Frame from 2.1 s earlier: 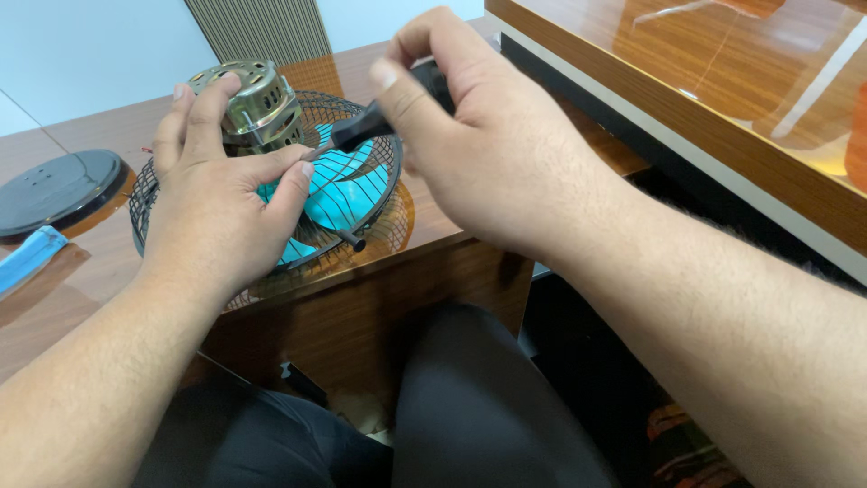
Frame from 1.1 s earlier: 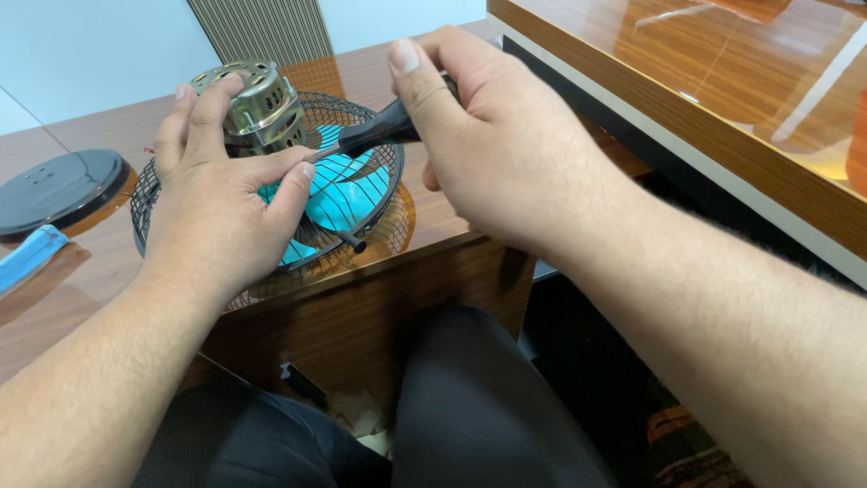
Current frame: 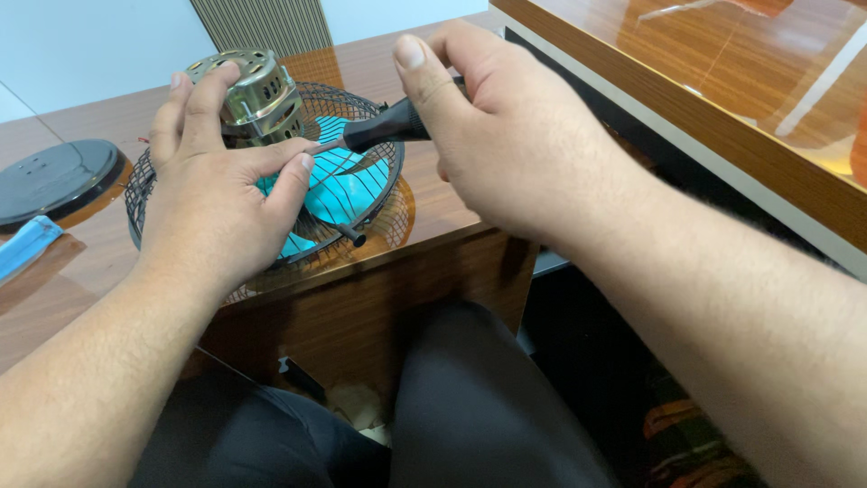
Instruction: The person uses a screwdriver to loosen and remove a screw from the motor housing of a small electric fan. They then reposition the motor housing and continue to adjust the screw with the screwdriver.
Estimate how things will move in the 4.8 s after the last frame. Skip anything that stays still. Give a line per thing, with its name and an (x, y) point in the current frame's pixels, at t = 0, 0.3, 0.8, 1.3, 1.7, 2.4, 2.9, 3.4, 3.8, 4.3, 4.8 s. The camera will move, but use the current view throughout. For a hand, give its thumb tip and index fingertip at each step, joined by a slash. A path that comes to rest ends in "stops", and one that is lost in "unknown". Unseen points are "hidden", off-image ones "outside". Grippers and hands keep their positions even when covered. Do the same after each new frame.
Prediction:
black-handled screwdriver: (385, 126) (374, 116) (373, 115) (374, 115) (374, 114) (380, 120) (379, 121) (377, 121) (372, 112) (381, 120) (380, 122)
right hand: (403, 74)/(411, 82) (401, 103)/(408, 56) (396, 108)/(392, 63) (394, 110)/(401, 58) (405, 99)/(391, 59) (412, 78)/(409, 81) (402, 86)/(404, 70) (395, 67)/(393, 81) (393, 82)/(391, 79) (406, 78)/(401, 78) (415, 69)/(406, 80)

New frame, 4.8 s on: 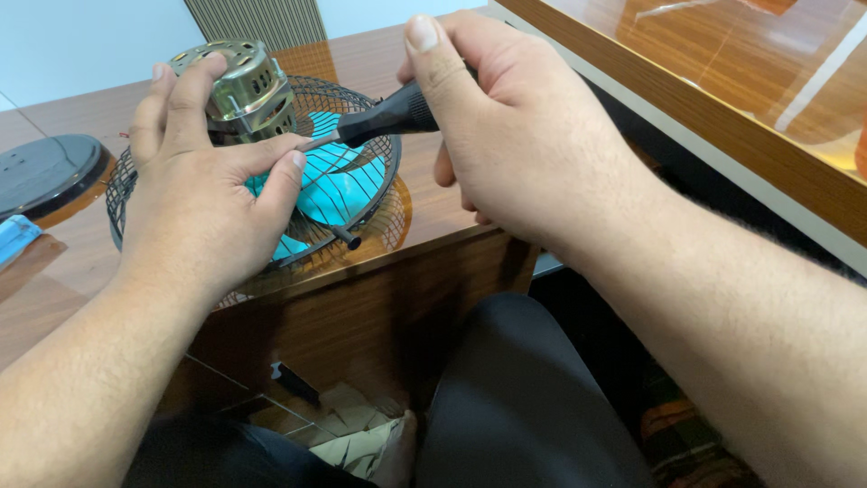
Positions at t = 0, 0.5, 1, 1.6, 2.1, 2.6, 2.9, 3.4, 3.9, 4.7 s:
black-handled screwdriver: (379, 119) (381, 127) (381, 136) (368, 129) (364, 130) stops
right hand: (417, 64)/(407, 76) (412, 77)/(402, 84) (413, 98)/(412, 105) (403, 116)/(398, 80) (395, 106)/(390, 81) (385, 110)/(379, 94) (385, 130)/(382, 84) (401, 152)/(384, 78) (395, 150)/(380, 83) (389, 126)/(387, 101)

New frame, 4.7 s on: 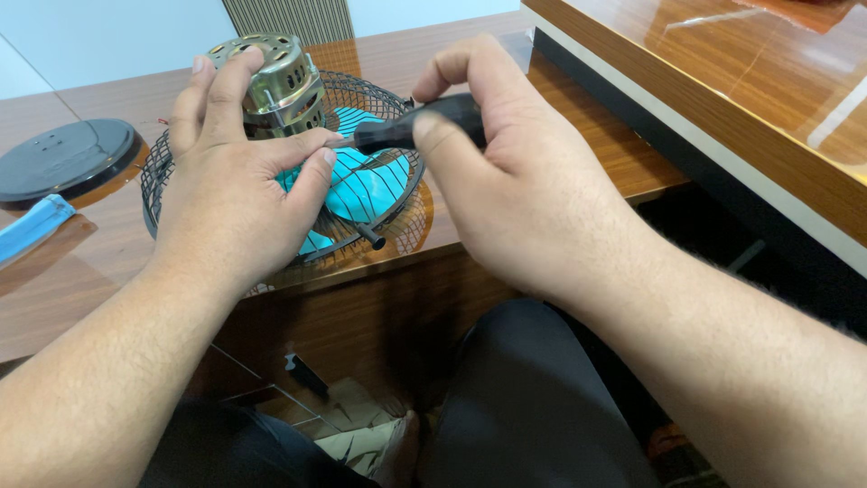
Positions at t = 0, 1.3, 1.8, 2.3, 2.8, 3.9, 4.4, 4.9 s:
right hand: (424, 124)/(422, 98) (437, 106)/(426, 119) (418, 139)/(416, 91) (426, 151)/(411, 89) (428, 122)/(418, 119) (421, 140)/(417, 109) (424, 157)/(410, 88) (430, 125)/(416, 123)

